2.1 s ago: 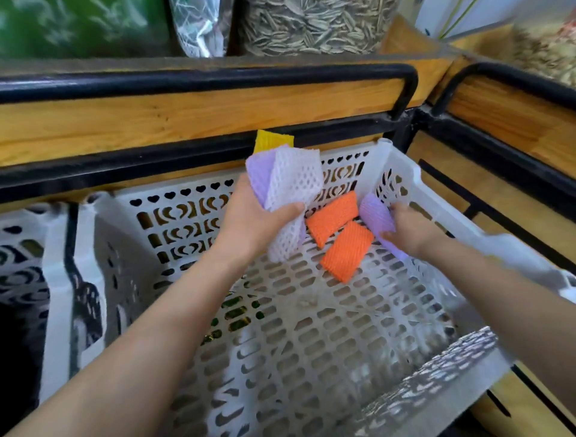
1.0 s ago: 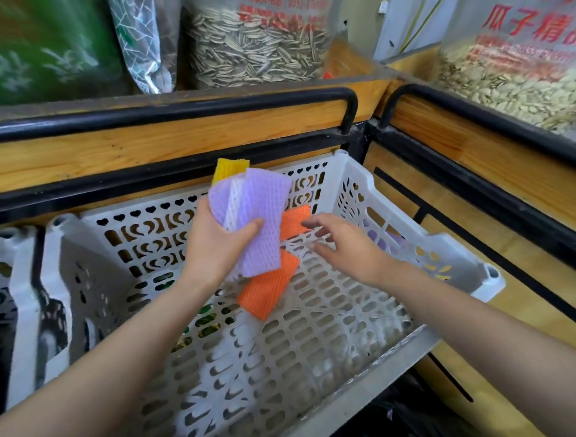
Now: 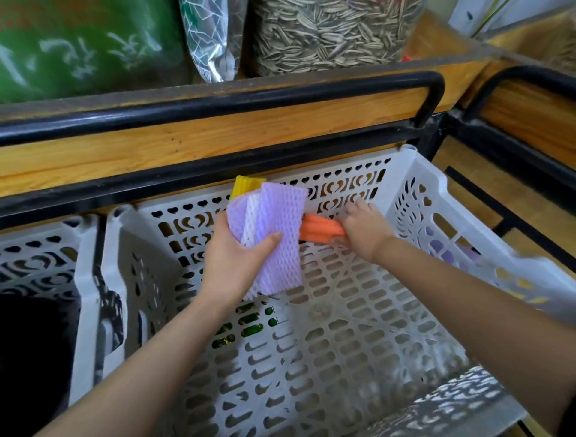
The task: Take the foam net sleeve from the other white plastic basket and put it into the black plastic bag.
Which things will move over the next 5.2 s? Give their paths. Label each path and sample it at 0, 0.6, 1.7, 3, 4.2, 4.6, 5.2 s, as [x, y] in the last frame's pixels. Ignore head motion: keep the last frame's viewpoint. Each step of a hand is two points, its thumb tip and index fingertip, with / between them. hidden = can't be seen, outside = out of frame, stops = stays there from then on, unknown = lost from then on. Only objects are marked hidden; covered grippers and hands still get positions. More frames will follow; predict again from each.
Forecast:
stack of purple, white and yellow foam net sleeves: [252, 230] [333, 220] [357, 210] [416, 224] [414, 231] [419, 237] hidden
purple foam net sleeve: [280, 237] [348, 229] [367, 220] hidden hidden hidden hidden
orange foam net sleeve: [322, 229] [368, 204] [395, 229] [455, 211] [445, 242] [449, 245] [358, 332]
orange foam net sleeve: [320, 236] [392, 201] [437, 225] [560, 220] [523, 246] [574, 278] hidden
purple foam net sleeve: [450, 252] [450, 252] [450, 252] [500, 183] [487, 223] [502, 230] hidden
white foam net sleeve: hidden hidden hidden hidden [474, 291] [527, 338] hidden
left hand: [278, 232]/[246, 203] [404, 216]/[334, 200] [410, 230]/[350, 180] [514, 210]/[417, 184] [487, 244]/[430, 201] [530, 266]/[416, 197] unknown
right hand: [331, 232]/[335, 213] [376, 251]/[369, 205] [493, 240]/[479, 229] [514, 201]/[490, 187] [490, 335]/[482, 306] [554, 354]/[557, 315] unknown

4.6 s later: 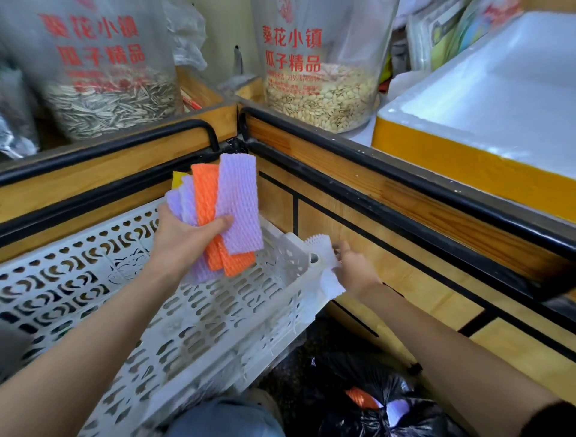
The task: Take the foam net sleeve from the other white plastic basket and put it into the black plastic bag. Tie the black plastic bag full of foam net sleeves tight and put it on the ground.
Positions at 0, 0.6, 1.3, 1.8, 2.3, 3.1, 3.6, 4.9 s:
stack of purple, white and yellow foam net sleeves: [189, 221] outside hidden hidden hidden hidden hidden hidden
orange foam net sleeve: [220, 221] outside hidden hidden hidden hidden hidden hidden
orange foam net sleeve: [207, 214] outside hidden hidden hidden hidden hidden hidden
purple foam net sleeve: [239, 203] [14, 209] hidden hidden hidden outside hidden outside
white foam net sleeve: [324, 265] [220, 221] hidden hidden hidden hidden hidden outside
left hand: [234, 217]/[193, 197] outside unknown
right hand: [336, 268]/[334, 244] [241, 220]/[247, 181] unknown

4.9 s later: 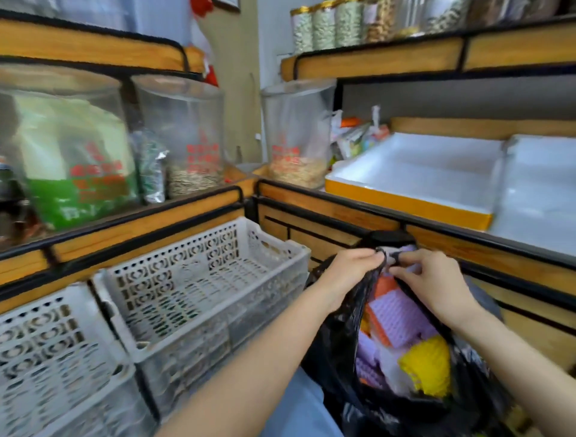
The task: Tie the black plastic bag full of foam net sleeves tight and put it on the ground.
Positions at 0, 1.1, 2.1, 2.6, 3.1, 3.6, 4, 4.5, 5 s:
black plastic bag of foam net sleeves: [405, 342] [403, 424] [407, 431] outside outside outside outside outside outside
left hand: [383, 263]/[386, 268] [386, 395]/[364, 394] [370, 363]/[376, 369] [395, 373]/[408, 381] [404, 407]/[413, 408] [409, 390]/[416, 393] [573, 434]/outside outside outside
right hand: [390, 277]/[400, 282] [383, 402]/[382, 395] [442, 394]/[456, 425] [420, 388]/[404, 381] [406, 409]/[411, 422] outside outside outside outside

